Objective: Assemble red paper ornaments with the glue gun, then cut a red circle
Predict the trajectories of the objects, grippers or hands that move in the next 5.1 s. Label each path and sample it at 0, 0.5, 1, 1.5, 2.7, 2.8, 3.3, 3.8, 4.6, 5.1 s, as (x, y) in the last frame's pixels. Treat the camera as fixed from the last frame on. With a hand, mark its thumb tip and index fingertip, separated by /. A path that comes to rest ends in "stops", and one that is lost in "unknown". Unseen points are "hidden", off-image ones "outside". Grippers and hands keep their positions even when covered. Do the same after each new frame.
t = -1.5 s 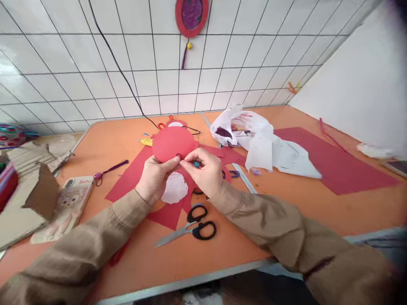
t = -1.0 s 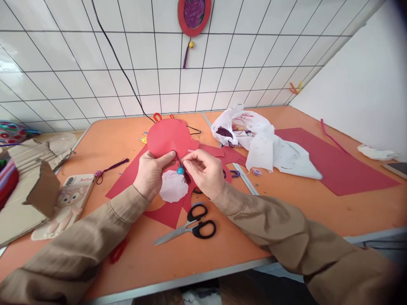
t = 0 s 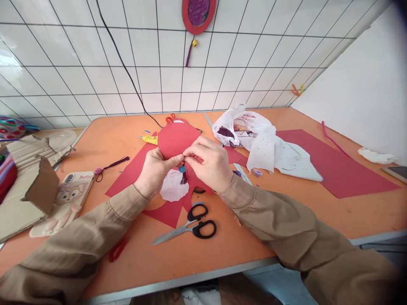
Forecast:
left hand: (188, 156)/(185, 152) (190, 156)/(188, 151) (195, 161)/(189, 153) (194, 162)/(190, 153) (185, 155)/(177, 147) (185, 155)/(177, 146) (188, 158)/(182, 151) (187, 158)/(180, 151) (190, 157)/(183, 154) (190, 161)/(183, 156)
right hand: (187, 152)/(184, 158) (187, 150)/(186, 154) (185, 152)/(184, 156) (185, 153)/(184, 158) (188, 146)/(195, 121) (197, 142)/(202, 127) (181, 150)/(179, 157) (184, 153)/(182, 148) (187, 147)/(186, 154) (185, 148)/(184, 154)

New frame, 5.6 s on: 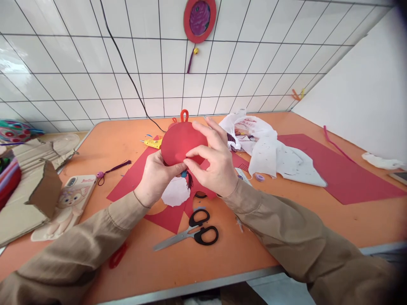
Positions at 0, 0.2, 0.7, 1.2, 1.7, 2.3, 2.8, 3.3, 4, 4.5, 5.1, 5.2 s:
red paper circle with hanging loop: (182, 143) (184, 144) (184, 144) (183, 146) (179, 141) (174, 138) (180, 140) (182, 140) (184, 138) (184, 143) (187, 144) (187, 145)
left hand: (193, 164)/(186, 159) (192, 165)/(185, 161) (194, 163)/(186, 163) (195, 166)/(187, 163) (190, 164)/(182, 159) (185, 157)/(182, 152) (190, 160)/(184, 154) (189, 159)/(185, 156) (193, 165)/(189, 153) (194, 166)/(191, 154) (193, 170)/(189, 157) (193, 169)/(188, 156)
right hand: (188, 156)/(188, 161) (191, 155)/(189, 160) (191, 155)/(190, 160) (188, 155)/(187, 160) (193, 153)/(192, 161) (186, 160)/(184, 166) (188, 156)/(183, 158) (187, 156)/(185, 162) (188, 155)/(189, 163) (189, 156)/(185, 139) (184, 164)/(199, 113) (185, 162)/(199, 112)

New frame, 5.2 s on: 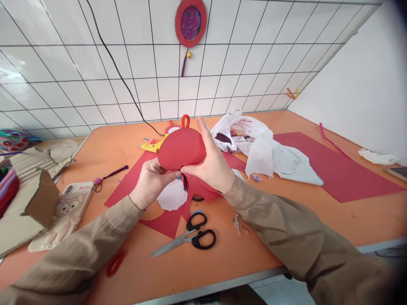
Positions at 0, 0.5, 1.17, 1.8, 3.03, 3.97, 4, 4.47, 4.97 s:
red paper circle with hanging loop: (182, 149) (183, 147) (180, 154) (183, 157) (175, 150) (131, 111) (128, 111) (105, 99) (96, 99)
dark tassel with blue bead: (184, 179) (185, 178) (178, 178) (181, 186) (177, 179) (143, 145) (142, 144) (126, 137) (120, 135)
yellow glue gun: (152, 147) (152, 147) (152, 147) (152, 147) (152, 147) (152, 147) (152, 147) (152, 147) (170, 109)
left hand: (188, 174)/(183, 161) (190, 172)/(183, 157) (185, 167)/(180, 159) (187, 175)/(181, 168) (180, 166)/(175, 158) (143, 136)/(134, 125) (141, 135)/(132, 125) (120, 126)/(110, 115) (117, 125)/(105, 116)
right hand: (181, 166)/(192, 116) (181, 163)/(195, 116) (191, 145)/(188, 135) (192, 143)/(187, 130) (177, 163)/(180, 166) (179, 155)/(173, 156) (177, 151)/(170, 151) (159, 146)/(155, 143) (181, 121)/(176, 117)

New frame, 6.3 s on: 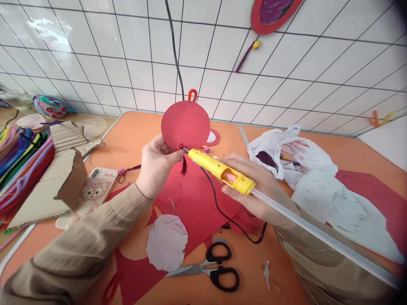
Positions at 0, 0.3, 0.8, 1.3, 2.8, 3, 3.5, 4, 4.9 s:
yellow glue gun: (222, 172) (220, 170) (220, 170) (220, 169) (227, 165) (224, 166) (222, 167) (222, 167) (227, 164)
right hand: (218, 184)/(211, 168) (218, 183)/(210, 167) (218, 182)/(211, 168) (219, 181)/(212, 167) (226, 179)/(217, 170) (222, 181)/(214, 170) (221, 180)/(213, 167) (220, 180)/(213, 168) (226, 179)/(215, 162)

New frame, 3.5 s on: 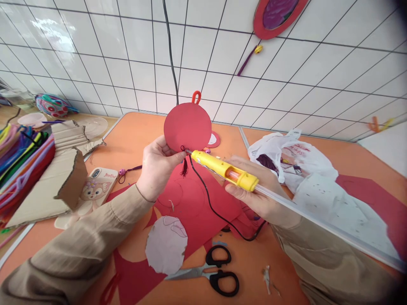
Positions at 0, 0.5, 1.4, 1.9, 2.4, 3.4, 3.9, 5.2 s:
red paper circle with hanging loop: (188, 128) (189, 129) (185, 130) (187, 130) (187, 130) (186, 129) (175, 119) (195, 128)
dark tassel with blue bead: (184, 164) (186, 165) (184, 166) (185, 166) (185, 166) (185, 166) (178, 156) (191, 169)
yellow glue gun: (225, 170) (224, 170) (231, 167) (223, 171) (228, 170) (225, 170) (241, 158) hidden
left hand: (195, 152)/(187, 141) (195, 153)/(188, 140) (189, 154)/(185, 142) (195, 153)/(187, 143) (191, 154)/(185, 142) (191, 153)/(185, 141) (182, 144)/(176, 131) (198, 155)/(194, 140)
right hand: (222, 183)/(215, 169) (222, 182)/(214, 170) (228, 181)/(217, 164) (221, 184)/(214, 165) (225, 185)/(218, 163) (225, 185)/(216, 161) (235, 174)/(231, 147) unknown

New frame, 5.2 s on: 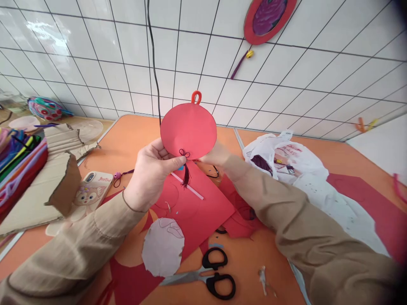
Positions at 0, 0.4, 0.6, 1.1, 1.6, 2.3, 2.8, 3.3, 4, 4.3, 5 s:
red paper circle with hanging loop: (188, 131) (189, 138) (189, 138) (189, 139) (190, 136) (192, 133) (193, 135) (197, 132) (192, 140) (192, 138) (193, 141)
dark tassel with blue bead: (185, 171) (187, 176) (187, 175) (187, 176) (189, 174) (191, 173) (191, 174) (197, 172) (190, 172) stops
left hand: (191, 158)/(187, 142) (196, 164)/(194, 148) (196, 162)/(194, 151) (193, 166)/(194, 148) (195, 164)/(193, 144) (197, 163)/(191, 144) (196, 163)/(192, 144) (197, 163)/(196, 145) (198, 162)/(189, 140) stops

